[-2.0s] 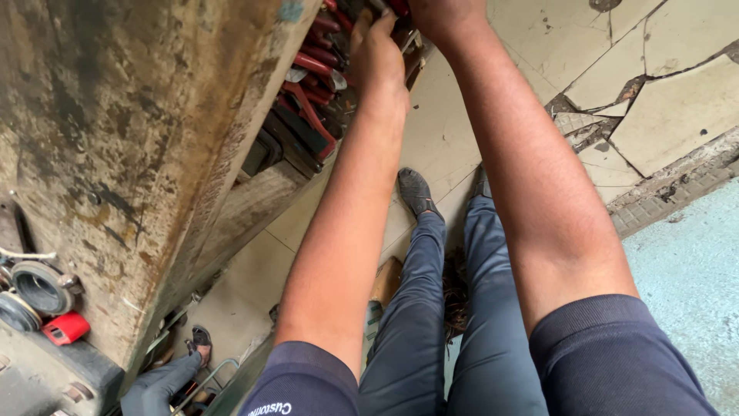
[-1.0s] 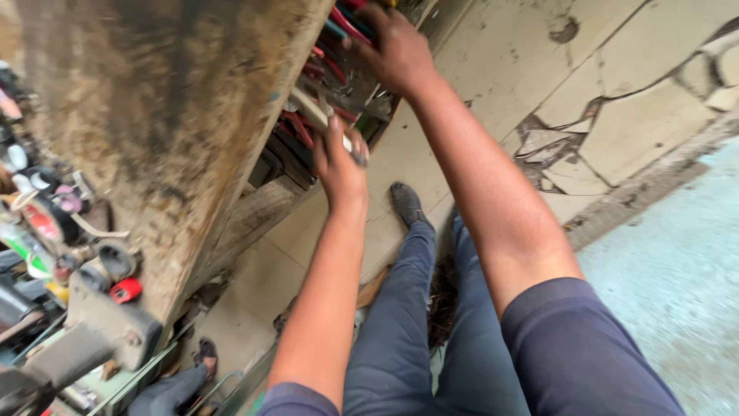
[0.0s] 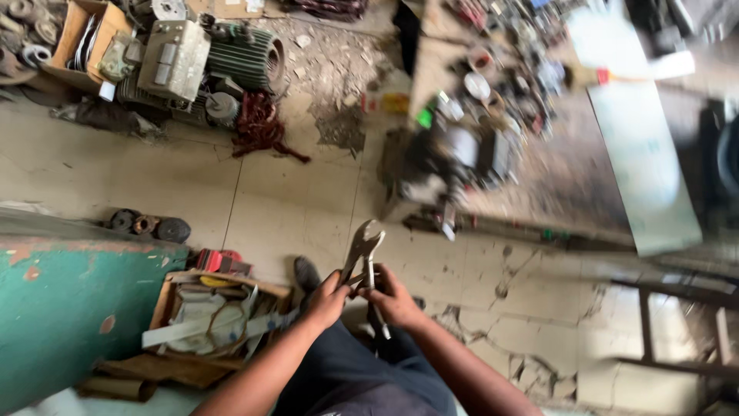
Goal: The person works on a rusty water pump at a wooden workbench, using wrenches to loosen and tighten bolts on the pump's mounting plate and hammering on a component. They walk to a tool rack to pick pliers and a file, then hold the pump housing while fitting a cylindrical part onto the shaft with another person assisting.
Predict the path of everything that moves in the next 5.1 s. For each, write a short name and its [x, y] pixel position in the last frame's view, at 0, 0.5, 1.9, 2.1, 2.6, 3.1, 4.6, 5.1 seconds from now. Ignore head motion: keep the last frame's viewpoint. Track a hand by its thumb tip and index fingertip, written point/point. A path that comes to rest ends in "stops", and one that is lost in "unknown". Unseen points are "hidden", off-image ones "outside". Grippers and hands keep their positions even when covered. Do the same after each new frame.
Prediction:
silver locking pliers: [365, 263] [229, 116] outside outside outside outside outside outside
left hand: [351, 281]/[354, 277] [243, 151]/[252, 164] outside outside outside outside outside/[634, 10] outside
right hand: [363, 290]/[365, 263] [267, 150]/[261, 129] outside outside outside outside outside outside

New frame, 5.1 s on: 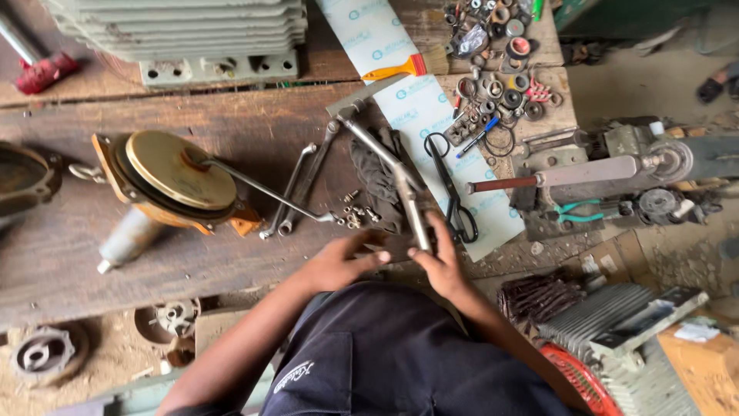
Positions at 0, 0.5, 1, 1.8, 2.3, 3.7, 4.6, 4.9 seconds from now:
silver locking pliers: [412, 214] [477, 176] [466, 181] stops
long offset ring wrench: [266, 191] [266, 191] [266, 191] [249, 191] [262, 179] [258, 185] [239, 145] [239, 146]
left hand: [382, 256]/[380, 236] [338, 289]/[313, 275] [296, 308]/[267, 297] [178, 225]/[120, 187] [179, 218]/[138, 195] [176, 220]/[142, 207] [202, 237]/[165, 233] [202, 238]/[163, 235]
right hand: [414, 250]/[429, 210] [470, 217]/[479, 186] [414, 253]/[412, 237] [307, 231]/[293, 201] [292, 210]/[291, 176] [296, 222]/[298, 204] [278, 158]/[295, 140] [280, 157]/[296, 146]

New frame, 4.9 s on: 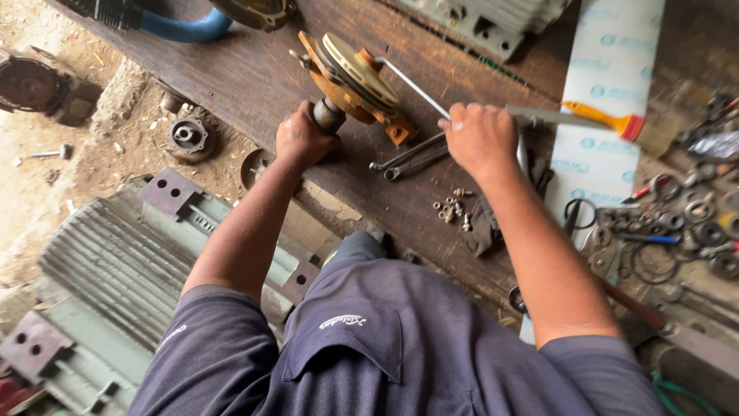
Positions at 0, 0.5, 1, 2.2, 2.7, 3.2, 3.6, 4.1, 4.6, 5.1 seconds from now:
rusty pump plate with impeller and shaft: [349, 88] [353, 98] [350, 102] [357, 92] [358, 94] [360, 95] [365, 90] [361, 76] [367, 87] [367, 97]
long offset ring wrench: [420, 90] [427, 106] hidden [429, 97] [432, 95] [432, 93] [436, 89] [434, 97] [416, 156] [399, 172]
left hand: [337, 139]/[316, 116] [335, 145]/[315, 120] [334, 158]/[325, 129] [347, 147]/[323, 127] [342, 150]/[321, 128] [344, 145]/[324, 120] [347, 142]/[327, 116] [342, 122]/[327, 96] [335, 121]/[340, 87] [327, 122]/[348, 92]
right hand: [441, 123]/[461, 124] [444, 135]/[465, 140] [453, 130]/[463, 123] [481, 126]/[482, 122] [487, 127]/[487, 123] [481, 129]/[483, 125] [486, 125]/[488, 120] [449, 143]/[468, 133] [403, 195]/[420, 193] [376, 208]/[402, 215]

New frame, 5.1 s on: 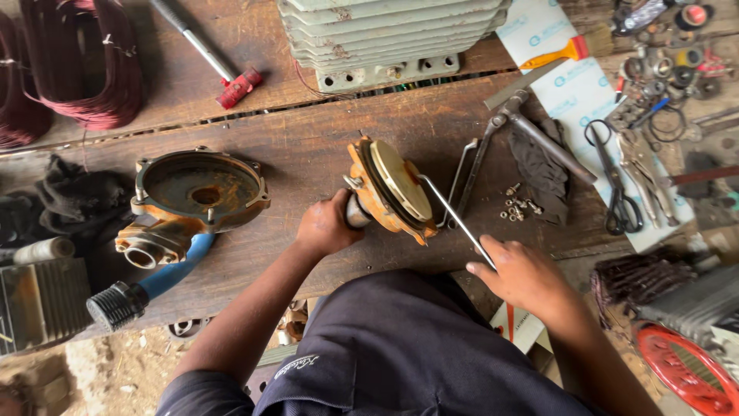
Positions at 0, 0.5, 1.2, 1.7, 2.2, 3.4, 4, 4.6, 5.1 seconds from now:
rusty pump plate with impeller and shaft: [389, 192] [421, 200] [447, 215] [445, 216] [442, 218] [449, 227] [452, 237] [451, 220] [440, 224]
long offset ring wrench: [458, 222] [487, 239] [501, 298] stops
left hand: [360, 232]/[351, 195] [382, 236]/[377, 200] [406, 244]/[400, 207] [410, 243]/[402, 199] [403, 253]/[399, 215] [409, 240]/[398, 236] [409, 238]/[399, 236] [414, 241]/[399, 232] [404, 244]/[400, 225]
right hand: [472, 264]/[489, 249] [500, 282]/[516, 278] [392, 271]/[410, 255] [392, 210]/[394, 203] [387, 224]/[396, 219] [397, 220]/[405, 219] [397, 220]/[405, 219] [399, 219]/[407, 218] [391, 221]/[397, 218]

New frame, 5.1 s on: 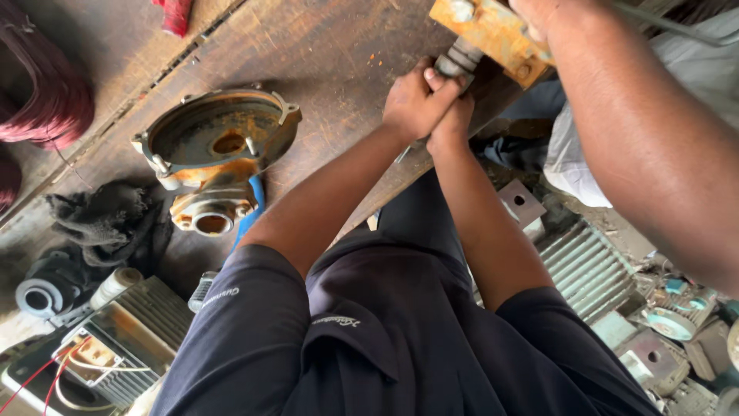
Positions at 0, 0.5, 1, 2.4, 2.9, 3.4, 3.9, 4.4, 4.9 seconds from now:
rusty pump plate with impeller and shaft: [492, 32] [502, 46] [505, 43] [505, 44] [503, 40] [507, 44] [509, 52] [511, 56] [485, 30]
left hand: [461, 79]/[441, 67] [454, 77]/[440, 69] [451, 73]/[440, 67] [449, 71]/[440, 72] [447, 69]/[436, 71] [446, 68]/[434, 68] [447, 69]/[436, 67] [445, 71]/[432, 67] [441, 69]/[431, 68]
right hand: [431, 65]/[434, 62] [429, 62]/[436, 60] [428, 59]/[433, 63] [428, 55]/[437, 56] [425, 53]/[433, 58] [424, 52]/[433, 54] [421, 52]/[431, 55] [423, 58]/[431, 59] [418, 53]/[432, 54]

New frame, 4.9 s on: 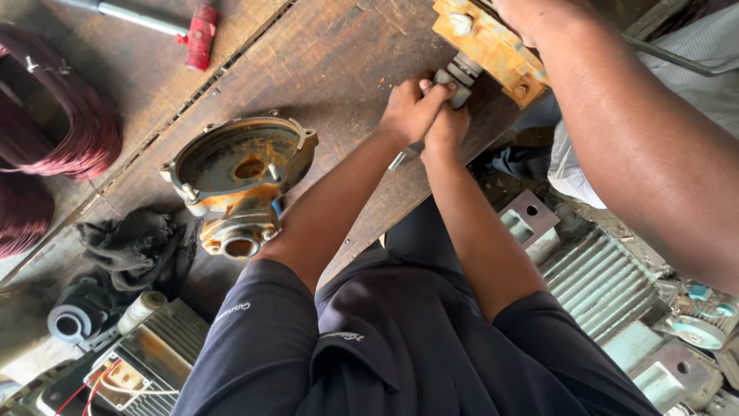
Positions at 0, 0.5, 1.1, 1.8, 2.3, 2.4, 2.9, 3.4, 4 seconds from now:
rusty pump plate with impeller and shaft: [490, 51] [483, 42] [487, 40] [491, 40] [493, 40] stops

